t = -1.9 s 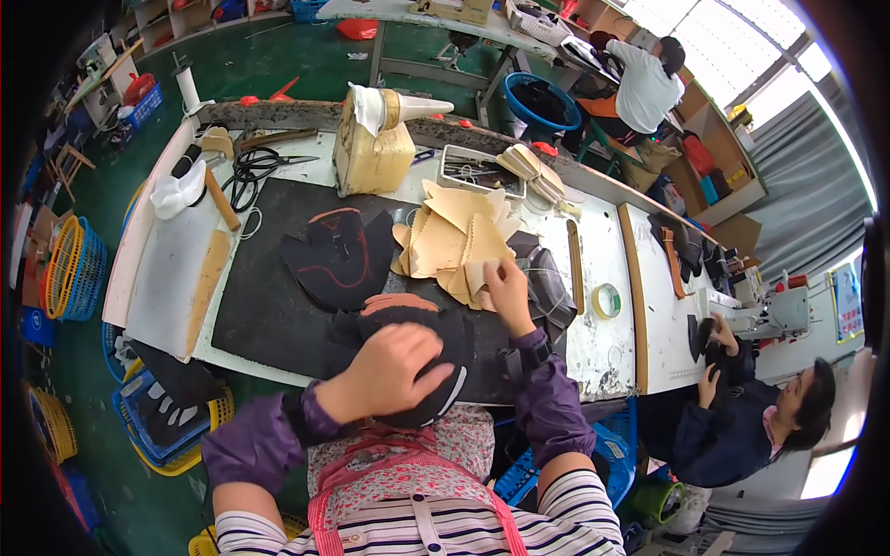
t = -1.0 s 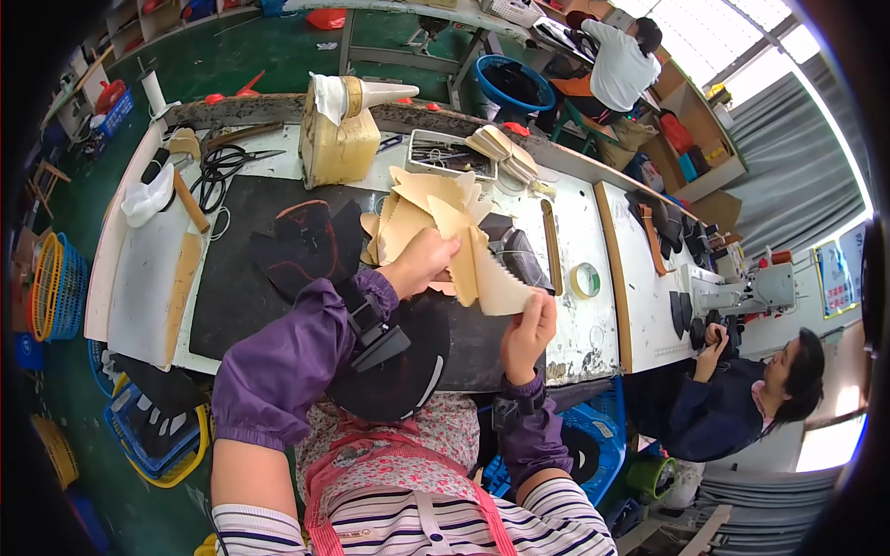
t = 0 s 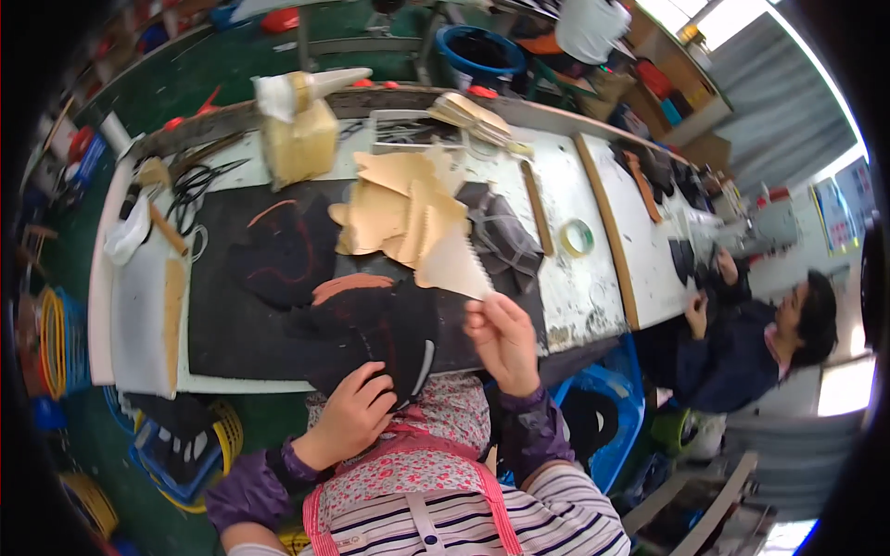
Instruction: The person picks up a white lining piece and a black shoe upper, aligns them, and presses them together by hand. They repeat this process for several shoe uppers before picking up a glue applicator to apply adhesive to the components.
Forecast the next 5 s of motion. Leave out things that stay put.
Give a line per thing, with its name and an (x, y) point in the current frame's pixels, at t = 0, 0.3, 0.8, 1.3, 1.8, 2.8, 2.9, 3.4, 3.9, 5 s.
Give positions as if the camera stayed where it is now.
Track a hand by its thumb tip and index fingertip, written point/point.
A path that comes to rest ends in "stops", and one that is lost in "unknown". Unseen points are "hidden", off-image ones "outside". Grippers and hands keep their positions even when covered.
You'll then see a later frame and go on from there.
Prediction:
white serrated lining piece: (453, 267) (405, 304) (467, 355) (442, 331) (408, 395) (373, 384) (375, 382) (377, 382) (377, 382) hidden
white serrated lining piece: hidden hidden hidden hidden (435, 237) (435, 237) (435, 237) (450, 243) (462, 262) (400, 354)
black shoe upper: (373, 338) (341, 335) (367, 332) (367, 332) (367, 332) (367, 332) (367, 332) (367, 332) (367, 332) hidden
black shoe upper: (284, 254) (284, 254) (284, 254) (284, 254) (284, 254) (284, 254) (284, 254) (284, 254) (319, 284) (342, 332)
left hand: (389, 416)/(394, 397) (373, 402)/(372, 390) (346, 376)/(343, 358) (350, 377)/(345, 370) (354, 403)/(360, 394) (350, 387)/(333, 387) (348, 386)/(325, 385) (306, 295)/(298, 273) (301, 351)/(301, 334) (400, 396)/(391, 370)
right hand: (493, 302)/(482, 300) (410, 320)/(402, 327) (380, 398)/(387, 397) (419, 400)/(422, 398) (491, 407)/(502, 394) (406, 369)/(417, 362) (424, 338)/(446, 336) (455, 274)/(461, 274) (492, 306)/(477, 307) (431, 384)/(428, 364)

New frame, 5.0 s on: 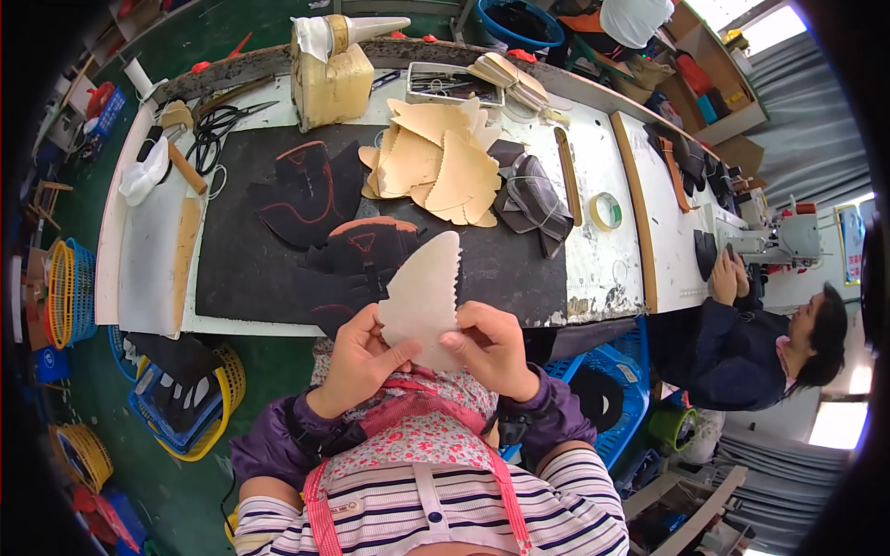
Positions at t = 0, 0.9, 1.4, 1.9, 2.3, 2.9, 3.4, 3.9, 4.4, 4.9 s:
white serrated lining piece: (423, 300) (411, 302) (384, 292) (399, 296) (468, 255) (484, 265) (443, 266) (419, 281) (385, 321) (389, 332)
tan backing paper: hidden hidden hidden hidden hidden hidden hidden (437, 316) (504, 379) hidden
left hand: (416, 346)/(410, 318) (404, 341)/(399, 313) (379, 325)/(376, 296) (400, 336)/(391, 313) (412, 364)/(403, 333) (432, 339)/(432, 321) (416, 353)/(408, 335) (373, 321)/(376, 312) (327, 323)/(340, 322) (340, 328)/(340, 321)
right hand: (450, 338)/(450, 316) (449, 339)/(453, 338) (471, 362)/(483, 365) (456, 352)/(457, 354) (473, 322)/(470, 325) (443, 329)/(451, 332) (415, 343)/(426, 350) (454, 326)/(454, 333) (504, 358)/(510, 344) (416, 337)/(429, 323)

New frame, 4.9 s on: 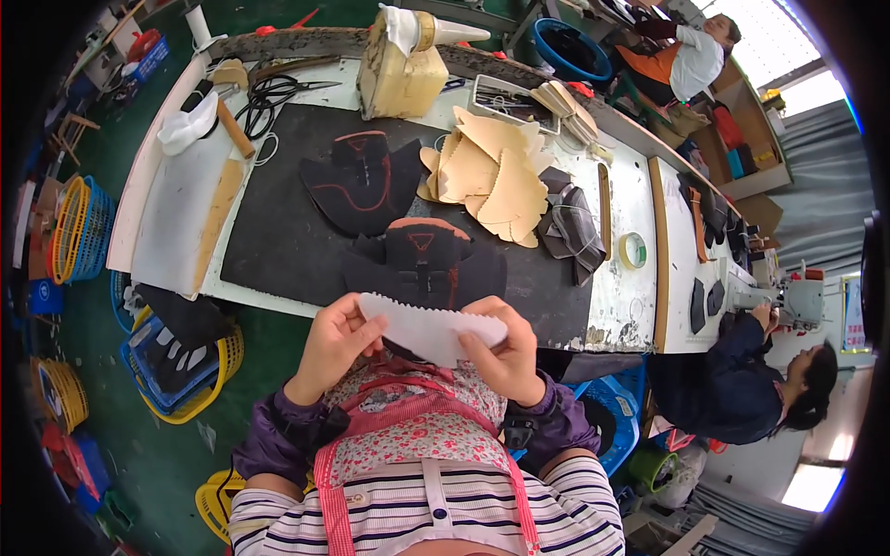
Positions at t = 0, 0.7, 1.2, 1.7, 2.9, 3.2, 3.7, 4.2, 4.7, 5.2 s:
white serrated lining piece: (510, 197) (510, 197) (509, 184) (531, 193) (392, 238) (399, 266) (412, 312) (424, 356) (479, 331) (414, 320)
black shoe upper: (360, 183) (360, 183) (361, 182) (375, 181) hidden hidden hidden (420, 267) stops
left hand: (381, 320)/(380, 313) (385, 322)/(363, 326) (361, 228)/(352, 204) (358, 204)/(357, 184) (423, 259)/(392, 230) (436, 257)/(424, 236) (480, 319)/(480, 299) (380, 323)/(386, 331) (443, 373)/(445, 339) (381, 305)/(369, 312)
right hand: (456, 339)/(472, 328) (455, 315)/(478, 312) (488, 214)/(507, 215) (547, 215)/(542, 217) (464, 299)/(456, 300) (476, 295)/(476, 299) (482, 304)/(493, 316) (536, 353)/(557, 356) (476, 357)/(492, 340) (446, 322)/(453, 314)

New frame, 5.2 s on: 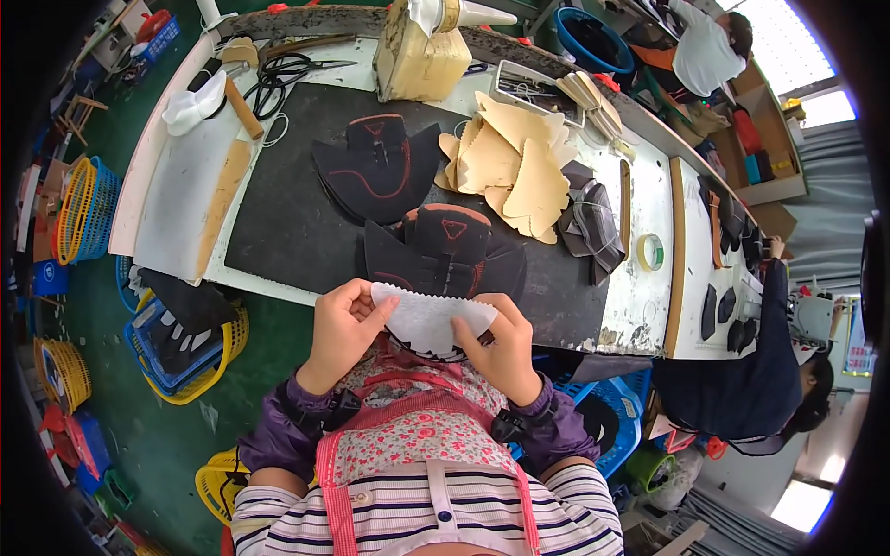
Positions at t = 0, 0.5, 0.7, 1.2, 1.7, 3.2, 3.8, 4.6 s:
white serrated lining piece: (537, 188) (533, 184) (534, 179) (550, 191) (604, 176) hidden (498, 299) (479, 329)
left hand: (393, 300)/(380, 306) (443, 383)/(410, 365) outside/(468, 500) outside/(460, 538) (437, 252)/(420, 234) (493, 313)/(490, 286) (481, 373)/(478, 354) (476, 381)/(474, 365)
right hand: (460, 320)/(468, 313) (518, 225)/(542, 234) (510, 205)/(533, 208) (569, 212)/(564, 211) (617, 228)/(603, 230) (508, 282)/(511, 293) (488, 362)/(507, 363) (490, 365)/(498, 359)

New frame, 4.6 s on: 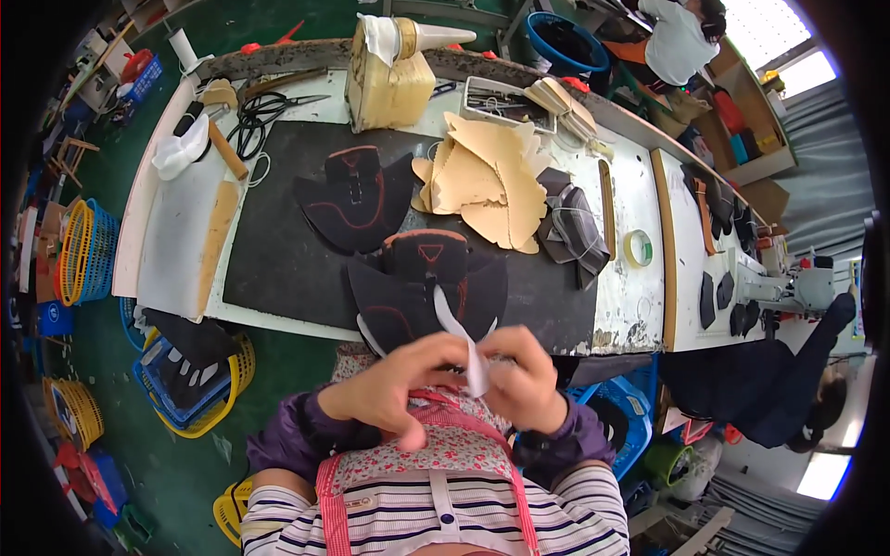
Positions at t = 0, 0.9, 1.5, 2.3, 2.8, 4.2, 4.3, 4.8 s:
white serrated lining piece: (463, 343) (424, 339) (423, 340) hidden hidden hidden hidden hidden
white serrated lining piece: hidden (515, 203) (523, 201) (565, 229) (512, 288) (475, 349) (475, 346) (419, 339)
black shoe upper: (355, 199) (355, 199) (355, 194) (425, 294) (426, 285) stops
left hand: (460, 393)/(458, 378) (380, 325)/(364, 312) (363, 248)/(359, 216) (447, 366)/(443, 339) (487, 352)/(497, 329) (436, 371)/(442, 358) (425, 359)/(430, 345) (384, 330)/(371, 338)
right hand: (477, 377)/(482, 371) (471, 325)/(490, 326) (513, 243)/(523, 240) (558, 263)/(548, 261) (498, 339)/(494, 339) (477, 378)/(494, 365) (475, 370)/(493, 356) (447, 344)/(460, 338)

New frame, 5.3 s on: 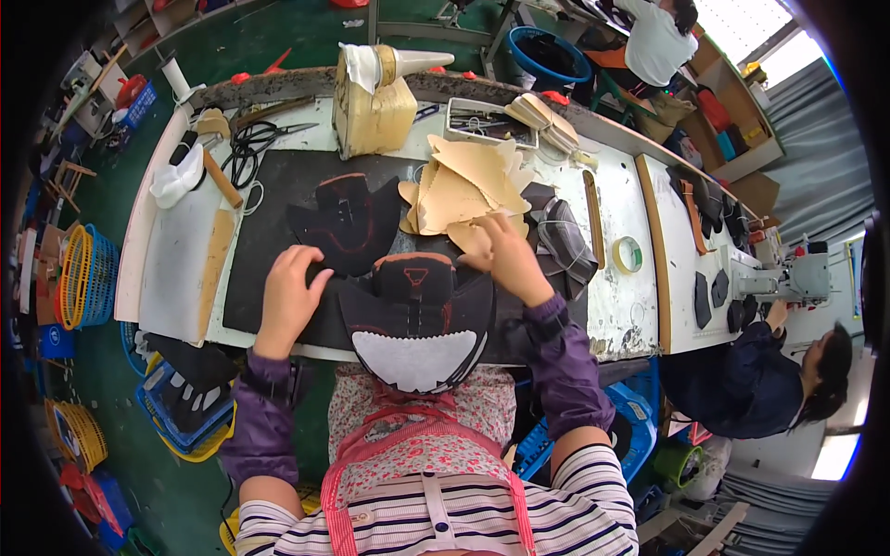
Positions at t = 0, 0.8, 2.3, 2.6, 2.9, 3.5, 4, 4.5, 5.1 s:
white serrated lining piece: (484, 234) (544, 271) hidden hidden hidden hidden (579, 339) (535, 346) (437, 399)
black shoe upper: (346, 222) (344, 222) hidden hidden hidden hidden hidden hidden (427, 317)
left hand: (332, 273)/(315, 264) (324, 249)/(320, 232) (492, 368)/(496, 356) (493, 367)/(489, 356) (479, 347)/(464, 341) (478, 370)/(462, 357) (451, 375)/(471, 344) (451, 376)/(461, 353) (390, 380)/(390, 377)
right hand: (468, 251)/(485, 235) (575, 280)/(583, 275) (489, 362)/(488, 373) (491, 358)/(487, 366) (511, 380)/(504, 381) (505, 378)/(498, 381) (530, 373)/(523, 374) (458, 369)/(460, 369) (507, 399)/(517, 403)

